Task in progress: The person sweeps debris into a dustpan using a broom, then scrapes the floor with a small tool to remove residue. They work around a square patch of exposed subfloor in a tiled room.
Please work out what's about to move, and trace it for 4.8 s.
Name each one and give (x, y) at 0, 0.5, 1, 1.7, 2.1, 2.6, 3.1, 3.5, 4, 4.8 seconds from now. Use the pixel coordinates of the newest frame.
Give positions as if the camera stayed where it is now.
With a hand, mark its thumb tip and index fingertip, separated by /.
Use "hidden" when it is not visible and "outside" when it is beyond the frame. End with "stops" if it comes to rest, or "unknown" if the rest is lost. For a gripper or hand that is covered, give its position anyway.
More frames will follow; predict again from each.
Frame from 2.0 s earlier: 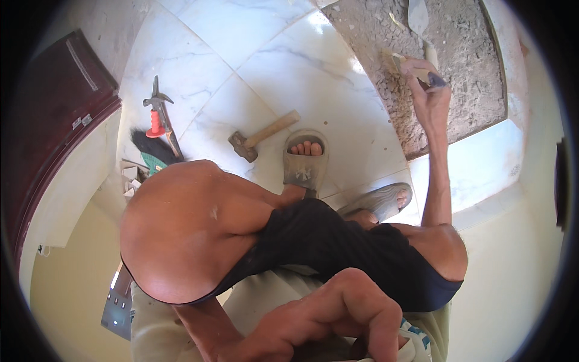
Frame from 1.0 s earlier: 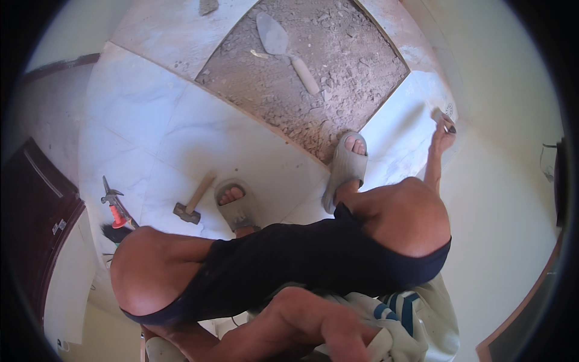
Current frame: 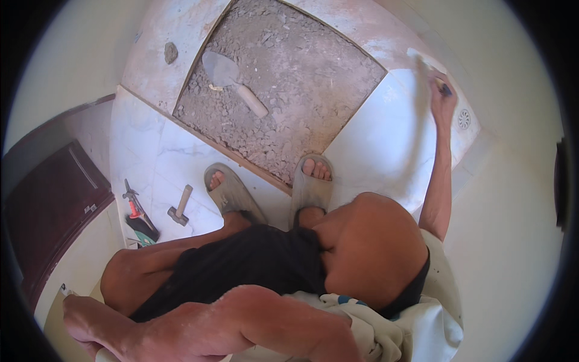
small paintbrush with dark blue handle: (436, 79) (449, 82) (428, 89) (414, 52) (404, 41) (428, 49) (389, 51) (412, 68) (391, 17) (364, 20)
left hand: outside (320, 271)/(379, 291) (160, 256)/(228, 308) (196, 256)/(182, 264) (191, 268)/(186, 245) (128, 197)/(140, 185) (141, 176)/(151, 168) (162, 158)/(172, 153) (163, 153)/(173, 148) (186, 138)/(194, 135)
right hand: (437, 83)/(437, 78) (434, 76)/(432, 70) (417, 91)/(415, 85) (417, 55)/(415, 48) (402, 43)/(399, 38) (418, 43)/(418, 40) (395, 53)/(391, 50) (413, 75)/(408, 69) (386, 21)/(383, 15) (364, 20)/(357, 16)

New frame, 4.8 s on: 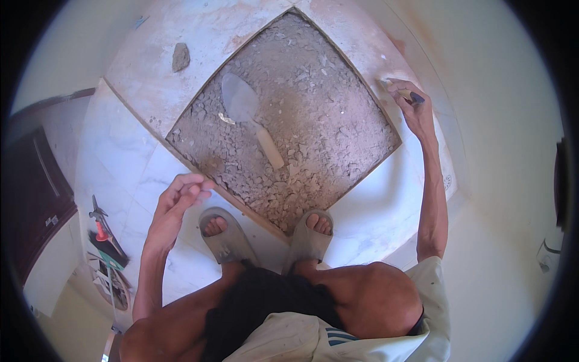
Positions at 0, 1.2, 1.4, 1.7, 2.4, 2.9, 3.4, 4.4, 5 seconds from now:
small paintbrush with dark blue handle: (402, 91) (424, 34) outside (453, 81) (164, 22) (201, 30) (119, 81) (140, 74) (158, 78)
trowel with wooden handle: (250, 119) (250, 119) (250, 119) (253, 114) (125, 162) (120, 167) stops
grey chunk of mortar: (180, 57) (180, 57) (180, 57) (180, 57) (180, 57) (139, 150) hidden hidden hidden
left hand: (197, 187)/(202, 180) (275, 145)/(265, 156) (280, 142)/(266, 151) (273, 140)/(261, 139) (137, 178)/(133, 176) (132, 147)/(117, 142) (137, 114)/(120, 109) (134, 119)/(119, 111) (132, 119)/(120, 110)
right hand: (402, 90)/(397, 85) (422, 38)/(423, 37) outside (451, 75)/(445, 72) (171, 27)/(162, 29) (202, 37)/(193, 40) (122, 80)/(117, 83) (130, 78)/(131, 79) (161, 88)/(154, 91)

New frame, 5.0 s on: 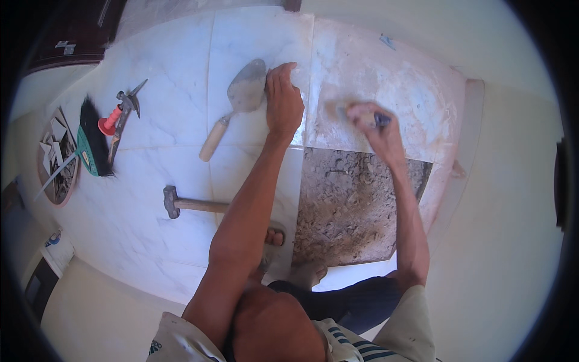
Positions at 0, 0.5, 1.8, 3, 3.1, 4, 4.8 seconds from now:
small paintbrush with dark blue handle: (364, 115) (417, 64) (479, 90) (449, 170) (454, 169) (432, 204) (433, 228)
left hand: (291, 85)/(292, 64) (291, 86)/(294, 65) (286, 87)/(291, 66) (289, 83)/(295, 64) (288, 82)/(294, 63) (290, 81)/(297, 63) (297, 102)/(295, 81)
right hand: (354, 120)/(349, 116) (407, 62)/(400, 56) (474, 87)/(475, 85) (447, 165)/(447, 161) (448, 167)/(447, 163) (427, 204)/(427, 199) (421, 230)/(423, 225)

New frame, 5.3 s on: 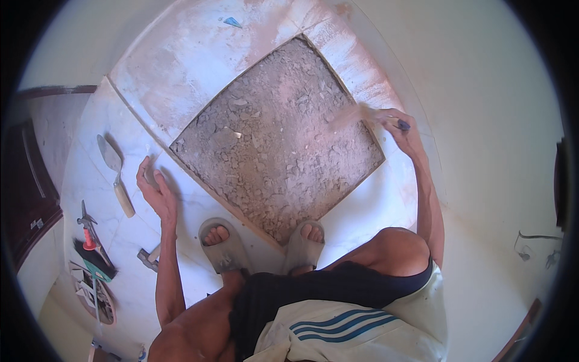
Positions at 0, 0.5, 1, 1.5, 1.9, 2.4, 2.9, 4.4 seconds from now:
small paintbrush with dark blue handle: (382, 118) (392, 73) (385, 102) (386, 125) (384, 150) (394, 112) (385, 151) (381, 118)
grey chunk of mortar: (152, 177) (157, 177) (154, 185) (159, 180) (151, 173) (129, 138) stops
left hand: (155, 172)/(146, 160) (161, 171)/(152, 159) (159, 180)/(150, 169) (163, 175)/(156, 163) (156, 167)/(148, 156) (132, 132)/(124, 123) (132, 126)/(125, 120) (132, 127)/(126, 121)
right hand: (387, 122)/(384, 117) (387, 75)/(386, 70) (378, 104)/(373, 100) (384, 130)/(380, 122) (387, 152)/(386, 146) (394, 116)/(391, 109) (382, 152)/(378, 147) (380, 117)/(375, 114)

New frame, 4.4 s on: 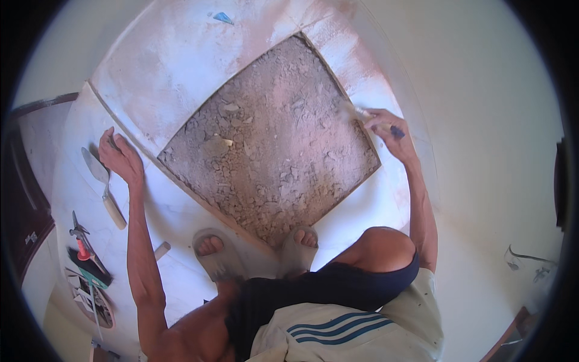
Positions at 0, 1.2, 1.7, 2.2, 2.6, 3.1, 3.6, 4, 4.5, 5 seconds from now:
small paintbrush with dark blue handle: (380, 124) (366, 89) (374, 68) (374, 55) (370, 48) (359, 38) (354, 15) (366, 15) (333, 32) (354, 23)
right hand: (379, 123)/(374, 120) (364, 93)/(357, 90) (372, 70)/(364, 65) (366, 57)/(362, 53) (361, 50)/(354, 44) (347, 39)/(342, 35) (347, 14)/(342, 11) (355, 25)/(353, 20) (331, 31)/(324, 27) (338, 35)/(331, 28)

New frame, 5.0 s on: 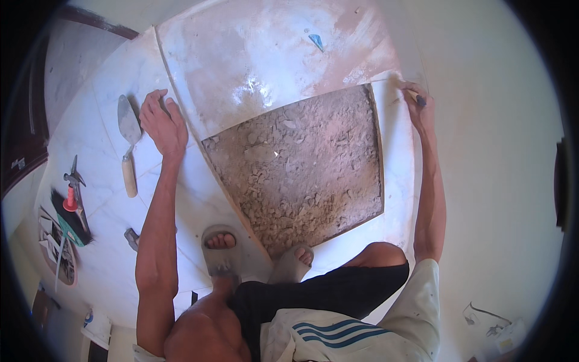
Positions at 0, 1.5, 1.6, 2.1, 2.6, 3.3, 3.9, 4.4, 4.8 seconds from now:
small paintbrush with dark blue handle: (412, 94) (400, 74) (407, 69) (343, 101) (375, 75) (396, 50) (391, 27) (373, 24) (380, 8)
right hand: (395, 97)/(393, 90) (393, 72)/(388, 68) (394, 70)/(390, 67) (349, 98)/(340, 91) (372, 74)/(372, 66) (388, 51)/(385, 45) (382, 28)/(379, 23) (370, 25)/(365, 22) (373, 11)/(369, 8)

